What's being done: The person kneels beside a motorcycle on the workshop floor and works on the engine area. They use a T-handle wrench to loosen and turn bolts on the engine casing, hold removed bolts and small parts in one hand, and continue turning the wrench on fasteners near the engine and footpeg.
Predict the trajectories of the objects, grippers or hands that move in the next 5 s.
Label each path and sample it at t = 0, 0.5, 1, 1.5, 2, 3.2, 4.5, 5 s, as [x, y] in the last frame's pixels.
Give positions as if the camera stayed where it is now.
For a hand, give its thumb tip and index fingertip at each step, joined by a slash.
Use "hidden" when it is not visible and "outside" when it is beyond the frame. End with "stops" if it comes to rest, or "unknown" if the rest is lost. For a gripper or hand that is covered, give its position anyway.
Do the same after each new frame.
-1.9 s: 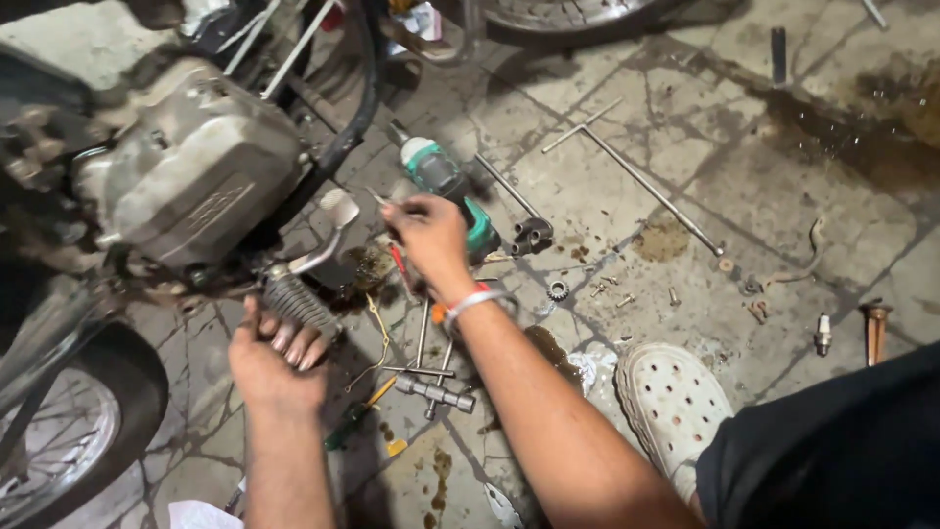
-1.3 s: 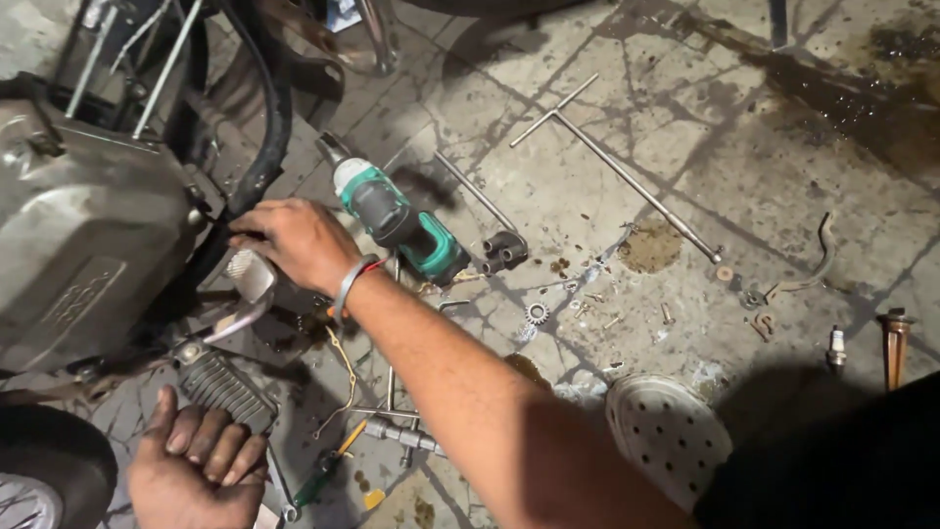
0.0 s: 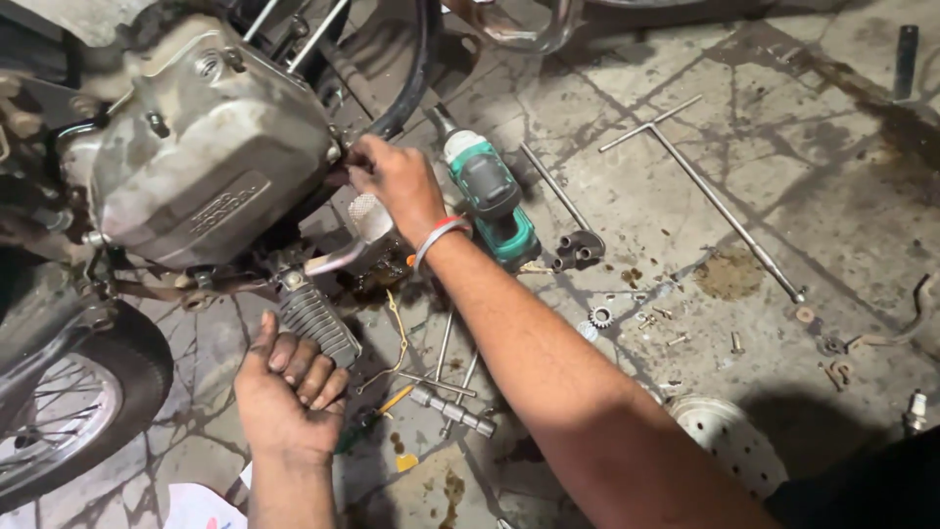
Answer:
handful of small bolts: hidden [269, 380] [267, 374] [275, 418] [279, 438] [284, 442] [290, 430] [306, 426]
steel casing bolt: hidden hidden [261, 378] [293, 271] [293, 243] [286, 249] hidden hidden
left hand: [264, 315]/[273, 368] [240, 328]/[253, 345] [220, 340]/[227, 293] [248, 387]/[262, 389] [248, 401]/[258, 410] [254, 402]/[265, 408] [264, 396]/[278, 402] [280, 396]/[298, 400]
right hand: [347, 174]/[348, 157] [360, 171]/[368, 148] [276, 394]/[269, 363] [298, 292]/[315, 280] [289, 247]/[301, 239] [281, 251]/[296, 239] [312, 225]/[316, 222] [311, 222]/[315, 219]

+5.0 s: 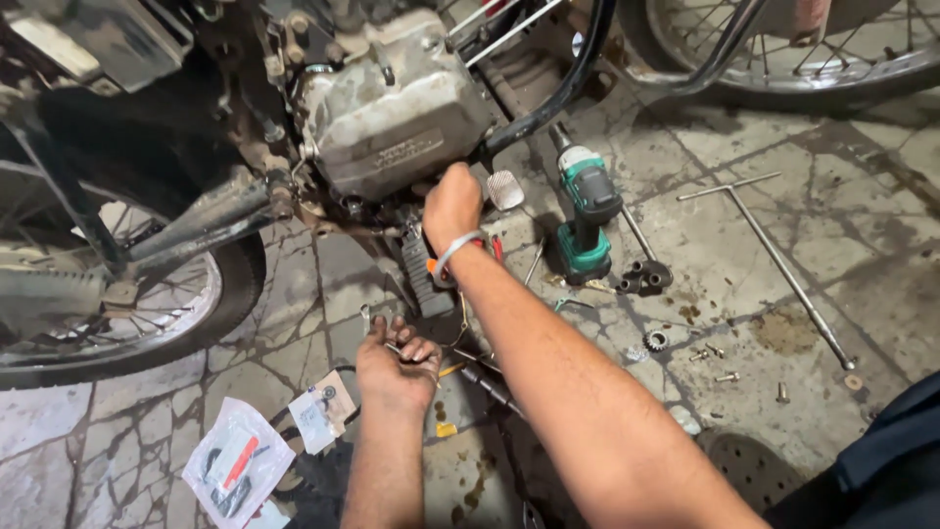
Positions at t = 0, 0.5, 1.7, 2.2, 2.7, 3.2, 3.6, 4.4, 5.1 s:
handful of small bolts: [395, 350] [391, 339] [329, 313] [328, 307] hidden hidden hidden hidden [334, 297]
steel casing bolt: hidden hidden [317, 302] [277, 234] [268, 191] [263, 186] [266, 181] hidden hidden
left hand: [378, 320]/[396, 326] [371, 301]/[390, 312] [314, 285]/[313, 272] [307, 281]/[314, 269] [317, 309]/[333, 292] [325, 316]/[337, 296] [325, 316]/[339, 295] [302, 299]/[318, 282] [321, 264]/[333, 248]
right hand: [440, 184]/[445, 183] [434, 194]/[437, 191] [326, 303]/[330, 287] [286, 257]/[295, 240] [270, 198]/[283, 189] [267, 192]/[282, 186] [269, 189]/[278, 187] [244, 258]/[262, 207] [323, 301]/[334, 290]

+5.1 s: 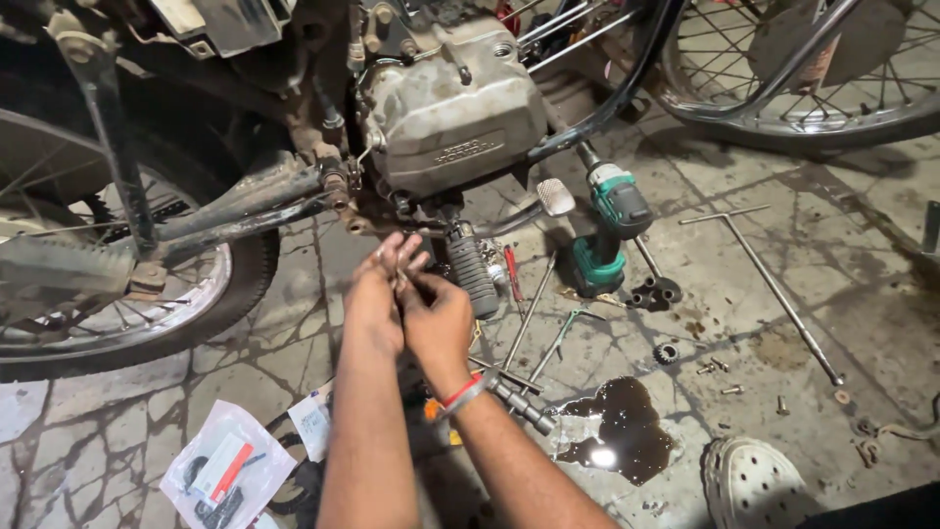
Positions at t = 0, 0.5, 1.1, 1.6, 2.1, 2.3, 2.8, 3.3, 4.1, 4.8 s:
handful of small bolts: [395, 284] [388, 236] [388, 231] hidden hidden hidden hidden hidden hidden hidden
steel casing bolt: [401, 276] [408, 202] [411, 200] [411, 202] [409, 200] [411, 200] [409, 199] [406, 196] [406, 196] hidden
left hand: [388, 250]/[396, 236] [369, 204]/[386, 195] [365, 201]/[381, 188] [371, 200]/[387, 189] [371, 200]/[384, 189] [373, 196]/[388, 188] [364, 201]/[379, 193] [353, 225]/[367, 208] [329, 283]/[326, 278] unknown
right hand: [405, 282]/[411, 273] [420, 207]/[429, 204] [423, 208]/[429, 203] [414, 210]/[421, 207] [420, 206]/[429, 202] [418, 204]/[423, 206] [422, 206]/[426, 203] [403, 231]/[414, 214] [356, 496]/[362, 457] [563, 375]/[558, 359]

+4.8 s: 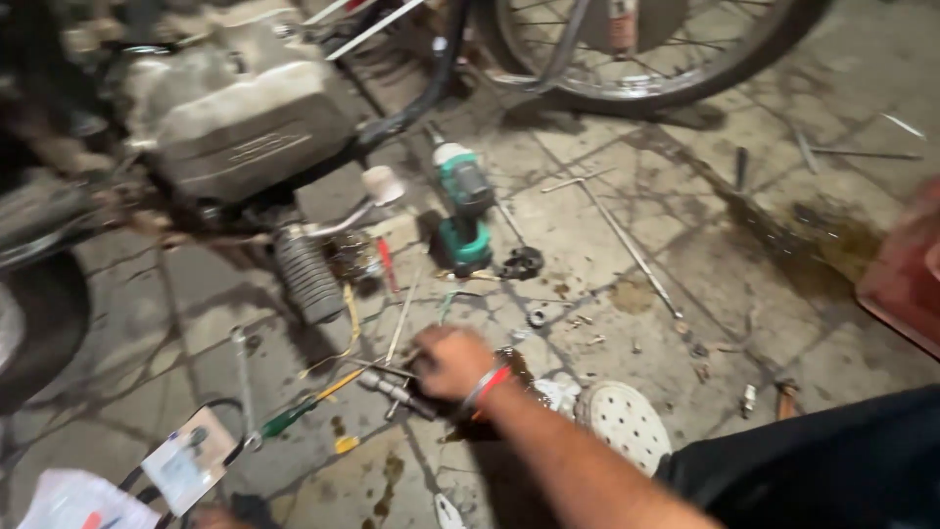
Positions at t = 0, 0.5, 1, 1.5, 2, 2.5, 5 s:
long steel T-handle wrench: [629, 245] [633, 225] [647, 184] [631, 166] [465, 307] [394, 272] [351, 213]
right hand: [427, 362]/[422, 347] [683, 291]/[689, 285] [681, 184]/[691, 182] [686, 97]/[687, 130] [566, 507]/[549, 425] [474, 433]/[466, 376] unknown

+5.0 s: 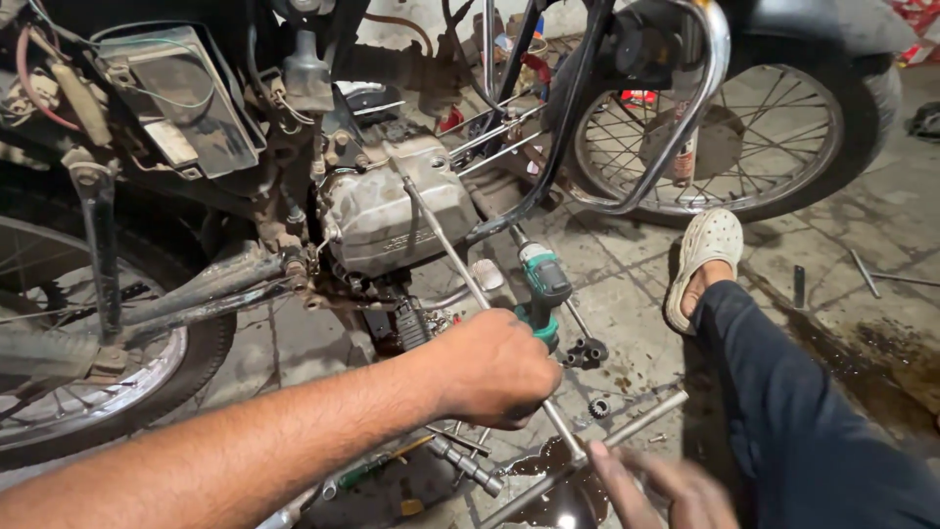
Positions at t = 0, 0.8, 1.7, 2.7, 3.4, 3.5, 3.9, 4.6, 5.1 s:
long steel T-handle wrench: [483, 301] [497, 304] [502, 303] [499, 288] [509, 290] [508, 297] [508, 296] [508, 283] [500, 293]
left hand: [516, 407]/[509, 387] [522, 388]/[516, 369] [529, 381]/[524, 361] [522, 367]/[519, 349] [524, 356]/[523, 340] [522, 358]/[526, 338] [514, 360]/[519, 341] [516, 348]/[514, 328] [511, 353]/[514, 329]

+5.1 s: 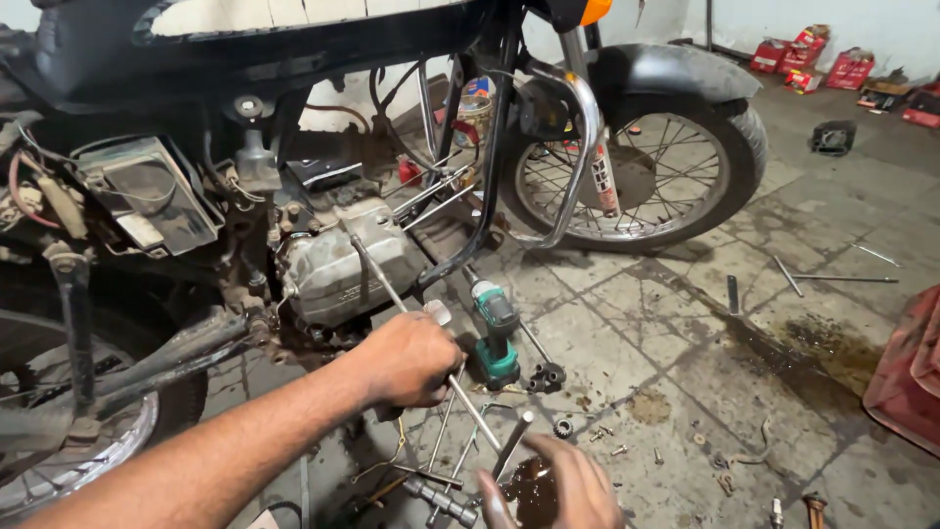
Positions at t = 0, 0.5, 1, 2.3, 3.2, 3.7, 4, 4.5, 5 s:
long steel T-handle wrench: [421, 338] [428, 344] [426, 349] [427, 392] [407, 400] [428, 405] [420, 408] [427, 399] [419, 401]
left hand: [437, 390]/[437, 368] [439, 389]/[443, 370] [434, 391]/[437, 372] [432, 447]/[444, 436] [415, 440]/[414, 432] [441, 457]/[439, 444] [424, 456]/[424, 445] [426, 447]/[428, 434] [421, 438]/[422, 427]
right hand: [523, 439]/[515, 456] [530, 436]/[518, 453] [495, 473]/[527, 435] [477, 467]/[470, 496] [438, 483]/[437, 479] [508, 487]/[514, 490] [509, 493]/[478, 524] [478, 512]/[502, 477] [479, 511]/[489, 500]

